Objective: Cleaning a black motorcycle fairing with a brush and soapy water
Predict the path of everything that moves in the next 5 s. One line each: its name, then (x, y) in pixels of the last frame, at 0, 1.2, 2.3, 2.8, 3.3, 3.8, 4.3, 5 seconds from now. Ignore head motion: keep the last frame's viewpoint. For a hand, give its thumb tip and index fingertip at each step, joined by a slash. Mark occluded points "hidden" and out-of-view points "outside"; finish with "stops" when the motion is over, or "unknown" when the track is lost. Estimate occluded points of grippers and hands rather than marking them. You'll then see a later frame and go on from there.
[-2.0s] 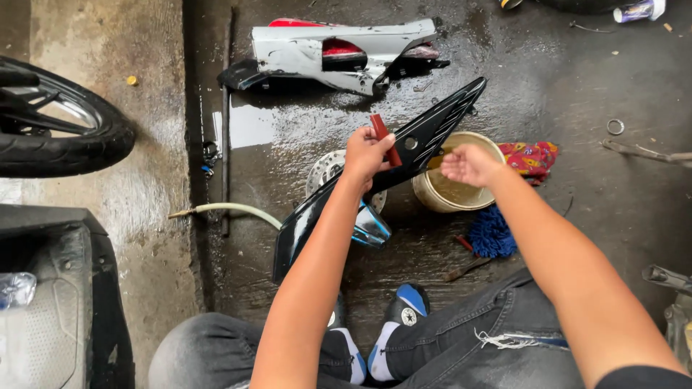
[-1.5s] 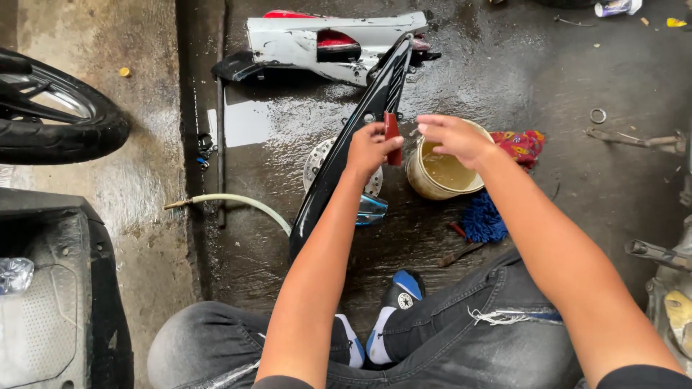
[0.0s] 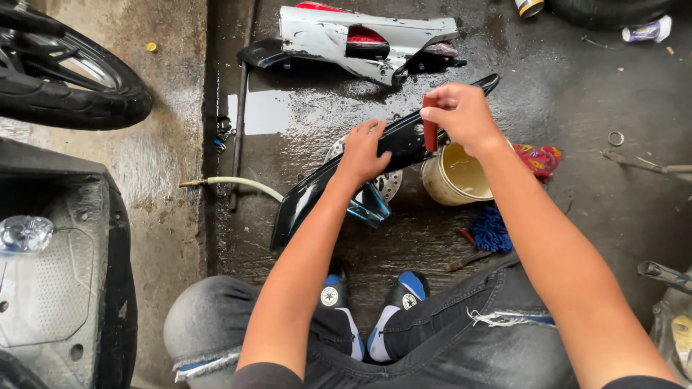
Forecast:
black motorcycle fairing with blue trim: (373, 153) (360, 168) (371, 152) (384, 146) (389, 142) (387, 143) (374, 146) (371, 146)
small red scrubbing pad: (430, 123) (422, 88) (390, 141) (444, 100) (464, 88) (434, 109) (393, 134) (403, 124)
left hand: (390, 154)/(383, 121) (416, 97)/(405, 87) (378, 205)/(350, 148) (383, 205)/(353, 149) (383, 204)/(353, 148) (383, 205)/(354, 148) (382, 203)/(353, 145) (383, 200)/(351, 137)
right hand: (423, 111)/(425, 93) (430, 87)/(420, 71) (401, 146)/(384, 140) (429, 121)/(426, 98) (443, 107)/(437, 89) (420, 135)/(411, 114) (384, 164)/(377, 143) (390, 149)/(381, 128)

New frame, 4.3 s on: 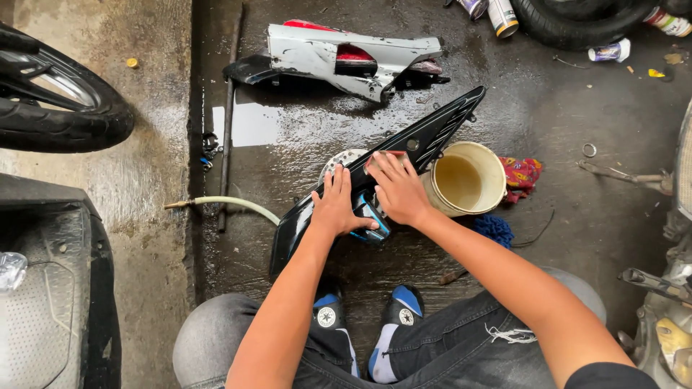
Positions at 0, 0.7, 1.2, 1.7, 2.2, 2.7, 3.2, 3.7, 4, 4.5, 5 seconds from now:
black motorcycle fairing with blue trim: (368, 171) (365, 172) (362, 169) (365, 164) (361, 165) (368, 168) (359, 174) (381, 155) (383, 160) (382, 159) (387, 148)
small red scrubbing pad: (385, 159) (394, 149) (378, 164) (371, 169) (378, 169) (410, 141) (380, 153) (360, 172) (381, 155) (382, 155) (375, 158)
left hand: (378, 226)/(346, 170) (379, 224)/(345, 162) (379, 223)/(343, 162) (372, 216)/(343, 162) (377, 221)/(344, 161) (309, 194)/(304, 187) (311, 194)/(312, 193) (332, 180)/(338, 171) (351, 206)/(330, 169) (351, 234)/(314, 195) (340, 222)/(310, 207)
right hand: (377, 188)/(369, 168) (382, 173)/(374, 153) (373, 190)/(360, 173) (368, 199)/(355, 182) (375, 200)/(362, 181) (407, 165)/(396, 146) (373, 180)/(359, 161) (363, 206)/(343, 184) (381, 186)/(364, 162) (377, 185)/(366, 157) (375, 189)/(357, 167)

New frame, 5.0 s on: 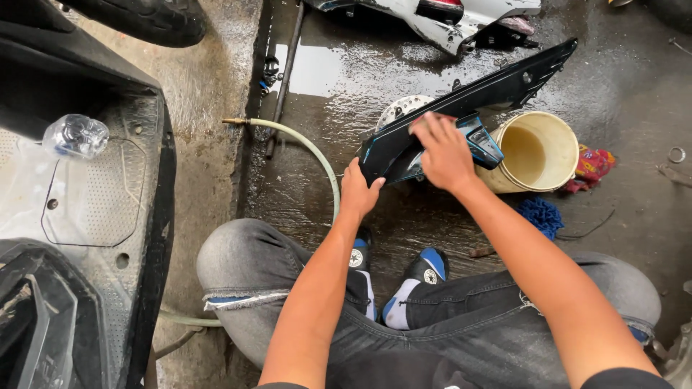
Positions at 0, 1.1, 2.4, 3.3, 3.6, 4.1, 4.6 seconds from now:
small red scrubbing pad: (435, 120) (390, 131) (419, 123) (405, 133) (416, 127) (437, 114) (424, 134)
right hand: (427, 152)/(414, 126) (392, 162)/(373, 142) (406, 159)/(400, 128) (400, 169)/(385, 142) (407, 162)/(396, 132) (426, 148)/(420, 116) (422, 167)/(407, 140)

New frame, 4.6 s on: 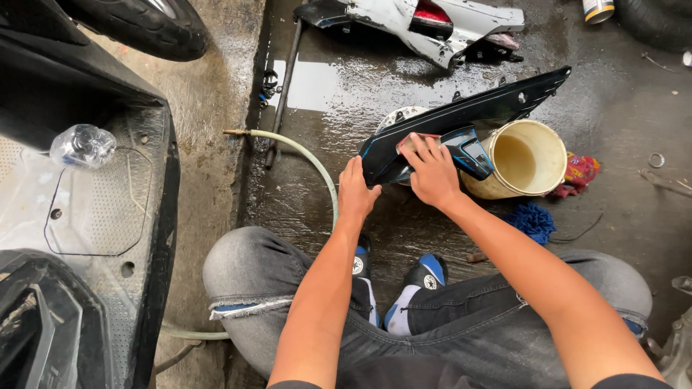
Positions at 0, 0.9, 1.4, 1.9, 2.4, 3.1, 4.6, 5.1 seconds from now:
small red scrubbing pad: (417, 140) (390, 142) (402, 148) (400, 145) (423, 129) (416, 128) (425, 123) (429, 123)
left hand: (379, 190)/(358, 157) (381, 189)/(355, 158) (380, 191)/(370, 158) stops
right hand: (417, 173)/(402, 147) (388, 170)/(372, 152) (400, 180)/(385, 156) (392, 178)/(382, 152) (410, 160)/(403, 134) (408, 156)/(397, 137) (414, 145)/(405, 131) (420, 150)/(409, 129)

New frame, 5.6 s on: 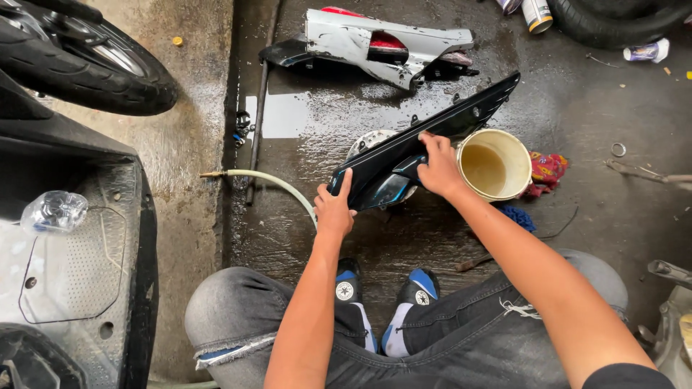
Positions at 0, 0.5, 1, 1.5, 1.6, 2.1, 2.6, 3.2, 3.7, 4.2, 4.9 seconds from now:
small red scrubbing pad: (435, 140) (394, 150) (444, 118) (433, 130) (439, 130) (436, 124) (430, 127) (409, 135) (407, 161) (392, 181) (400, 179)
left hand: (355, 212)/(346, 171) (357, 207)/(341, 168) (357, 205)/(343, 170) (357, 206)/(343, 171) (357, 206)/(343, 171) (357, 206)/(343, 171) (357, 206)/(343, 171) (358, 205)/(343, 169) (369, 210)/(359, 170) stops
right hand: (423, 167)/(420, 139) (395, 190)/(377, 161) (429, 143)/(426, 119) (425, 152)/(417, 127) (430, 152)/(426, 126) (425, 146)/(415, 122) (419, 154)/(415, 124) (401, 166)/(393, 140) (406, 189)/(391, 170) (397, 214)/(378, 192) (402, 210)/(385, 184)

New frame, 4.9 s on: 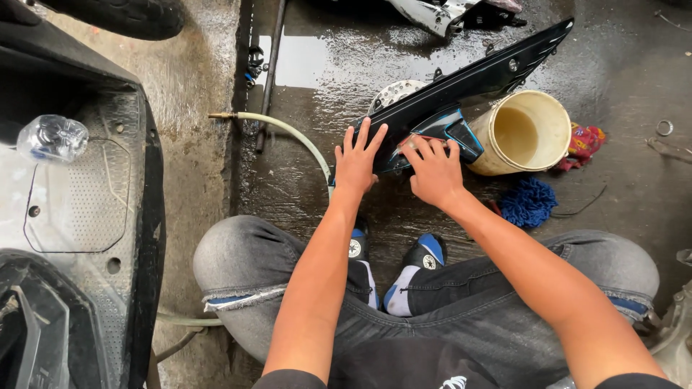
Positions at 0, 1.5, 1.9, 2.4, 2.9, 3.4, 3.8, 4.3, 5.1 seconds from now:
small red scrubbing pad: (422, 143) (408, 156) (400, 151) (411, 137) (431, 126) (456, 122) (456, 125) (452, 119) (422, 141)
left hand: (371, 179)/(384, 126) (377, 180)/(384, 126) (372, 180)/(383, 127) (373, 181)/(383, 127) (375, 182)/(383, 128) (366, 182)/(379, 130) (411, 180)/(393, 124) (416, 162)/(392, 121) (398, 173)/(394, 119)
right hand: (420, 175)/(406, 146) (408, 189)/(396, 159) (405, 184)/(392, 155) (405, 176)/(392, 147) (420, 156)/(410, 137) (441, 142)/(449, 113) (439, 141)/(448, 123) (441, 139)/(445, 119) (413, 174)/(410, 144)

